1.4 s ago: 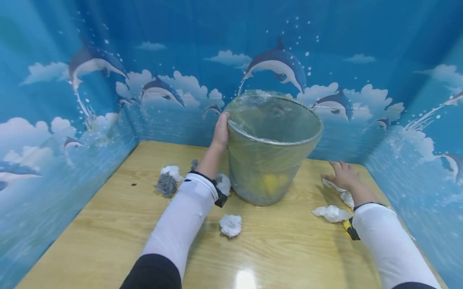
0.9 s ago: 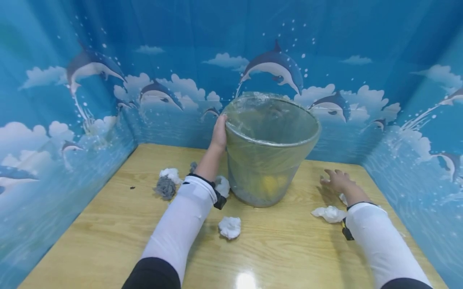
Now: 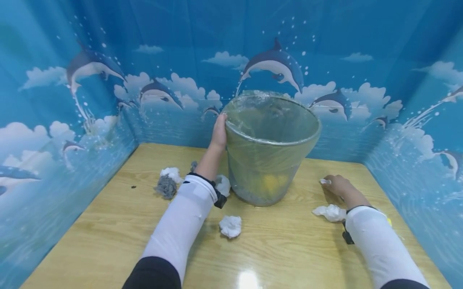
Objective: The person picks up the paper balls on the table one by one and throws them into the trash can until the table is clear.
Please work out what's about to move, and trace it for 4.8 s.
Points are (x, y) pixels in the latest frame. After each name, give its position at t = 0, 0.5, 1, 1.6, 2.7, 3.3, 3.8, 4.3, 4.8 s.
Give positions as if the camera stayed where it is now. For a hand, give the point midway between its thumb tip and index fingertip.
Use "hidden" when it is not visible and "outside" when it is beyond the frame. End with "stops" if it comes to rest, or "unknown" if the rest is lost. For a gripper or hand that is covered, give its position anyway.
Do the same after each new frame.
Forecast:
white crumpled paper ball: (325, 181) (322, 182) (323, 184) (325, 180) (329, 143) (333, 111) (318, 99) (302, 104) (293, 111)
right hand: (323, 182) (324, 183) (326, 185) (328, 180) (329, 144) (333, 109) (317, 98) (299, 103) (291, 110)

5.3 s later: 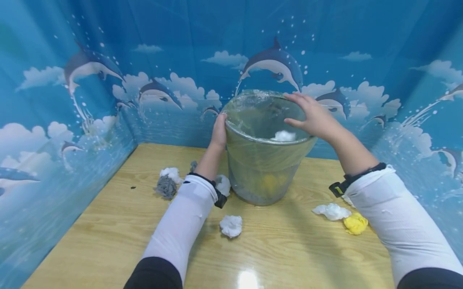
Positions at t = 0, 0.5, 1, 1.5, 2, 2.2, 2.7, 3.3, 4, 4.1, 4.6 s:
white crumpled paper ball: (332, 211) (332, 211) (332, 211) (332, 211) (332, 211) (332, 211) (332, 211) (332, 211) (320, 209) (318, 208) (315, 209)

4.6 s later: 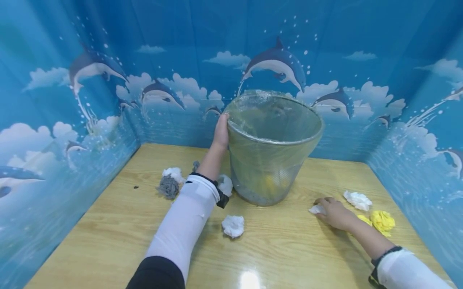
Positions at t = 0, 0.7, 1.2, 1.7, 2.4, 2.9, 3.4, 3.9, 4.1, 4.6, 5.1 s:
white crumpled paper ball: (318, 210) (318, 209) (318, 207) (325, 194) (343, 154) (345, 126) (329, 108) (312, 101) (302, 104) (288, 111) hidden
right hand: (315, 211) (316, 210) (316, 208) (322, 195) (338, 153) (338, 123) (322, 106) (305, 101) (295, 104) (280, 111) (276, 107)

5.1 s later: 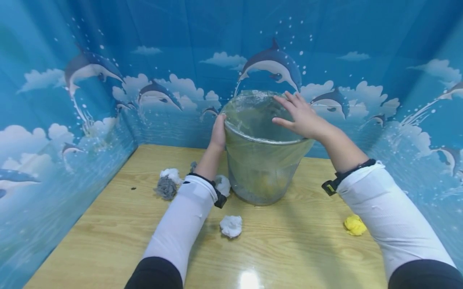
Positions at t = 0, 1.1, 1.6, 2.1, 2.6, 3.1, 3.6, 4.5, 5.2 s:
white crumpled paper ball: (352, 199) (352, 199) (352, 199) (352, 199) (352, 199) (352, 199) (352, 199) (343, 196) (341, 197)
right hand: (273, 108) (318, 104) (342, 118) (350, 142) (349, 167) (347, 182) (345, 189) (340, 196) (337, 196)

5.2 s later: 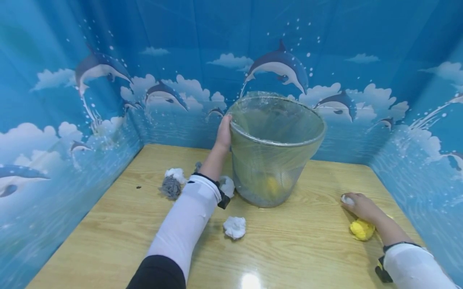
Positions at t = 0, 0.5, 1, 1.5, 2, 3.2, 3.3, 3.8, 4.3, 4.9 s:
white crumpled paper ball: (348, 200) (347, 201) (348, 201) (349, 202) (348, 202) (359, 174) (359, 168) (353, 128) (335, 105) (305, 108)
right hand: (343, 200) (344, 201) (343, 202) (344, 203) (344, 203) (354, 174) (354, 168) (347, 126) (328, 101) (298, 109)

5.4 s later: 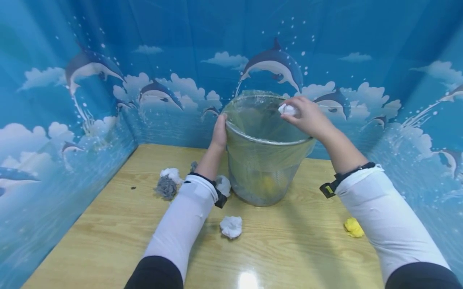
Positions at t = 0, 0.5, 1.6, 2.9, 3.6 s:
white crumpled paper ball: (287, 110) hidden (255, 189) stops
right hand: (281, 111) (276, 111) (299, 105) (340, 127) (337, 163)

